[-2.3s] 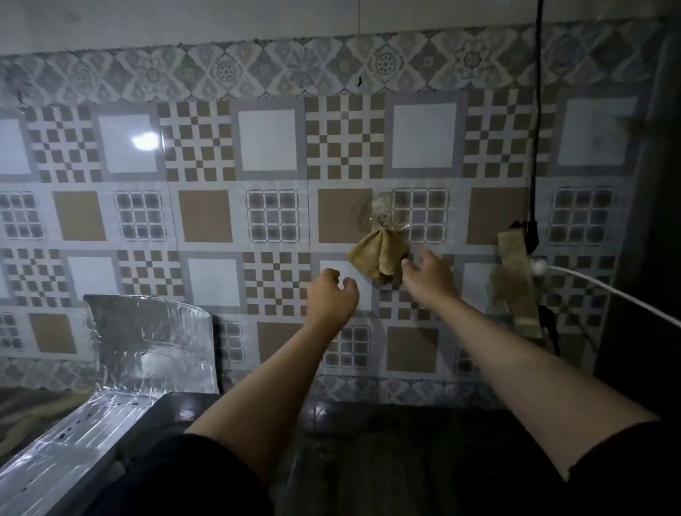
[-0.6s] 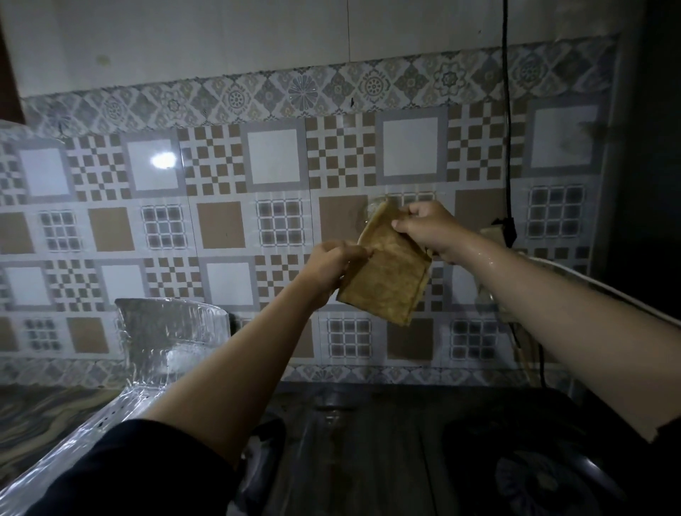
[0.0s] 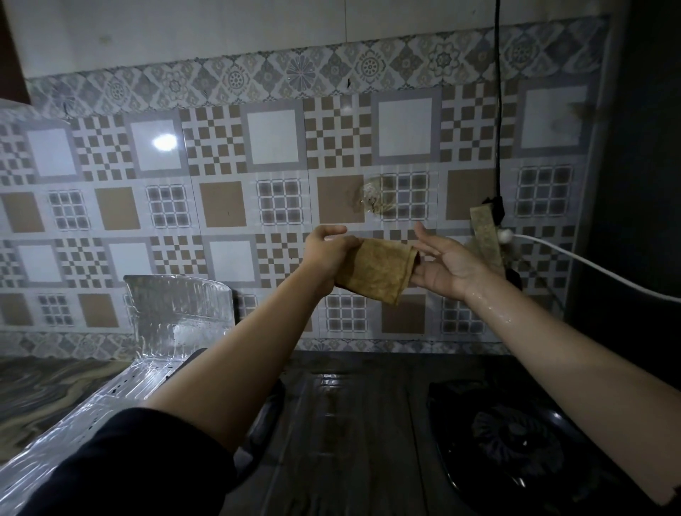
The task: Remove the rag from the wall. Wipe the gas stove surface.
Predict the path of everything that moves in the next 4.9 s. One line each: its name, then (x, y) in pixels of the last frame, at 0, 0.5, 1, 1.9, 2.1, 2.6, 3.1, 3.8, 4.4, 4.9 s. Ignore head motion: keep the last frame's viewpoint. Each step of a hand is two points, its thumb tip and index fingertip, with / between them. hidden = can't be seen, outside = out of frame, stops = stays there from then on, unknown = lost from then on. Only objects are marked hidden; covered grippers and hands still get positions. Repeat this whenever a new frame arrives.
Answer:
yellow rag: (378, 270) (375, 275) (374, 267) (382, 319) (365, 357) (362, 381) (362, 484) outside outside outside
left hand: (359, 237)/(347, 230) (360, 254)/(353, 253) (350, 258)/(344, 258) (323, 450)/(273, 399) outside/(251, 460) outside/(229, 492) outside/(229, 499) outside/(227, 503) stops
right hand: (407, 232)/(402, 243) (388, 255)/(392, 258) (398, 242)/(393, 253) (387, 321)/(382, 328) (378, 366)/(363, 353) (382, 395)/(363, 371) outside/(350, 461) outside/(638, 499) outside outside

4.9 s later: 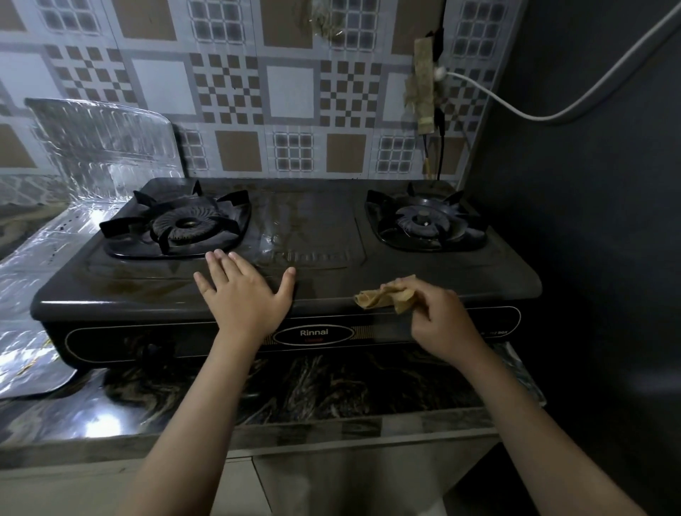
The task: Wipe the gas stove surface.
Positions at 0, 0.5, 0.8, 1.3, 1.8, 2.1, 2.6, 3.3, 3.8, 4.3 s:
yellow rag: (389, 297) (480, 256) (390, 263) (337, 224) (328, 187) (315, 180) (286, 199) (330, 280) (376, 254) (313, 272)
right hand: (416, 310)/(385, 284) (474, 280)/(477, 259) (393, 288)/(383, 261) (334, 244)/(338, 223) (320, 199)/(326, 190) (307, 189)/(312, 183) (298, 209)/(278, 199) (346, 295)/(303, 279) (405, 257)/(366, 252) (333, 275)/(285, 266)

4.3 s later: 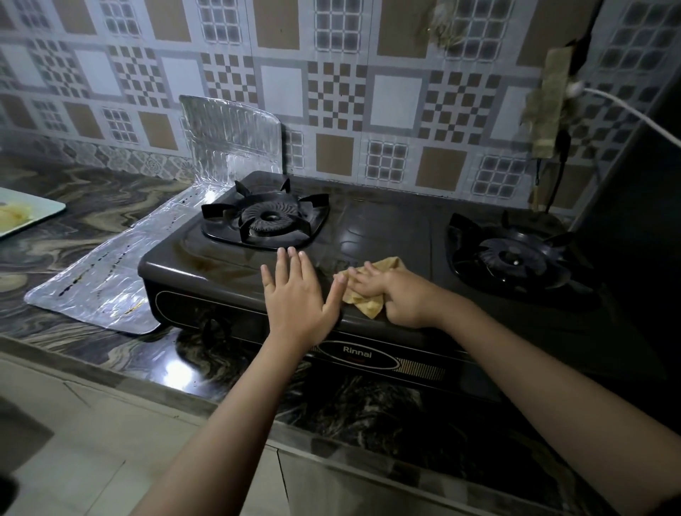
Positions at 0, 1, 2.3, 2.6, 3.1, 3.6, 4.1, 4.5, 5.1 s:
yellow rag: (370, 289) (336, 228) (323, 251) (299, 249) (293, 278) (348, 291) (425, 312) (328, 272) (442, 311)
left hand: (341, 276)/(300, 251) (344, 271)/(298, 249) (348, 274)/(286, 248) (350, 299)/(250, 281) (351, 303)/(246, 286) (363, 312)/(256, 281) (363, 318)/(288, 275) stops
right hand: (390, 298)/(343, 277) (361, 225)/(329, 226) (347, 260)/(315, 254) (330, 243)/(287, 246) (329, 273)/(275, 289) (389, 286)/(336, 308) (457, 294)/(429, 317) (359, 279)/(317, 266) (470, 336)/(420, 304)

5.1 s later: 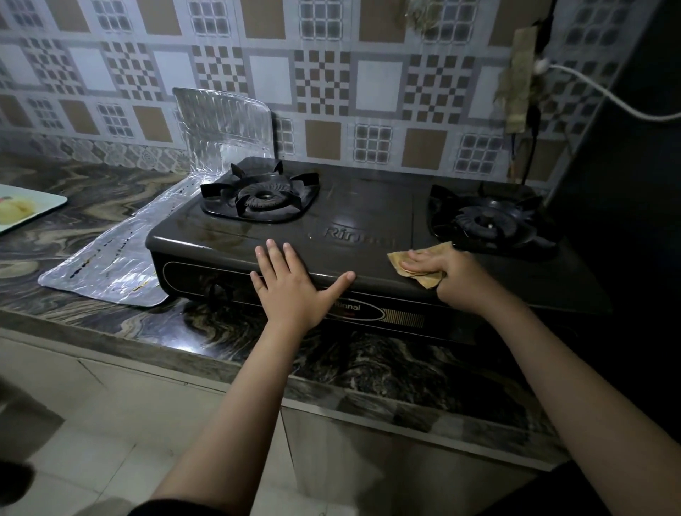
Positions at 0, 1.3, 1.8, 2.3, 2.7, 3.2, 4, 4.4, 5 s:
yellow rag: (420, 265) (499, 261) (443, 258) (551, 271) (563, 273) (568, 254) (584, 273) (576, 302) (558, 256)
left hand: (351, 274)/(282, 243) (369, 267)/(336, 228) (397, 254)/(379, 230) (397, 256)/(379, 233) (436, 249)/(398, 226) (456, 251)/(409, 224) stops
right hand: (445, 284)/(401, 261) (506, 274)/(496, 259) (445, 269)/(429, 255) (552, 279)/(538, 265) (580, 291)/(557, 262) (568, 261)/(557, 252) (603, 297)/(577, 267) (586, 331)/(585, 302) (567, 275)/(569, 259)

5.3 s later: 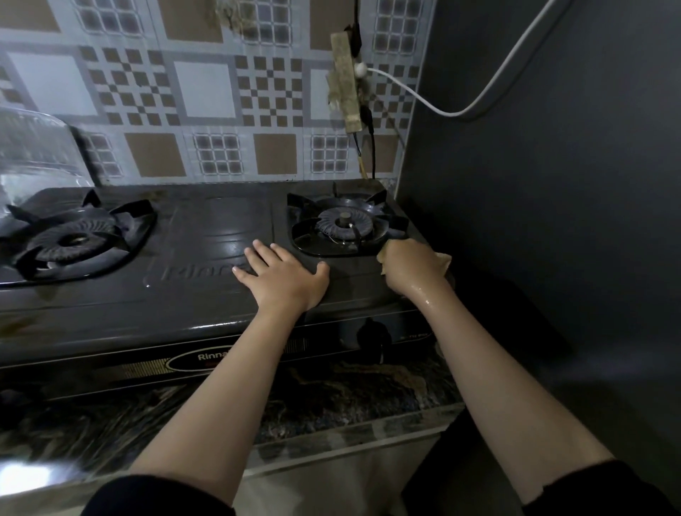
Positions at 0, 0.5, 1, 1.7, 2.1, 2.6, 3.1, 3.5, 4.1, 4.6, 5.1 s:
yellow rag: (434, 262) (406, 264) (405, 181) (267, 195) (331, 184) (269, 167) (244, 186) (297, 184) (358, 182) (382, 194) (402, 212)
left hand: (323, 262)/(271, 243) (322, 263)/(271, 242) (337, 251)/(266, 216) (332, 256)/(267, 220) (332, 255)/(267, 220) (333, 256)/(268, 218) (332, 256)/(267, 218) (332, 255)/(268, 218) (335, 251)/(268, 219) stops
right hand: (397, 269)/(391, 263) (428, 261)/(398, 251) (408, 188)/(403, 170) (287, 188)/(265, 201) (344, 180)/(335, 191) (283, 161)/(266, 168) (269, 180)/(236, 188) (317, 180)/(294, 190) (377, 177)/(357, 184) (396, 198)/(383, 197) (426, 229)/(404, 222)

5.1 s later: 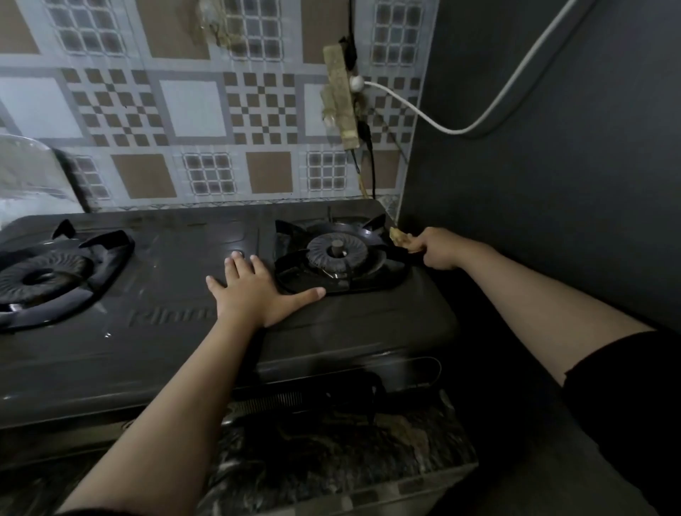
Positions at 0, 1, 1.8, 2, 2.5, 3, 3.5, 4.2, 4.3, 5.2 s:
yellow rag: (400, 237) (397, 224) (276, 219) (299, 211) (314, 207) (325, 206) (368, 210) (397, 235) (398, 239) (371, 299)
right hand: (427, 256)/(402, 248) (412, 210)/(395, 219) (290, 209)/(277, 223) (310, 207)/(301, 216) (339, 201)/(317, 210) (353, 203)/(332, 213) (388, 213)/(374, 216) (422, 241)/(395, 238) (428, 251)/(400, 248) (403, 311)/(357, 300)

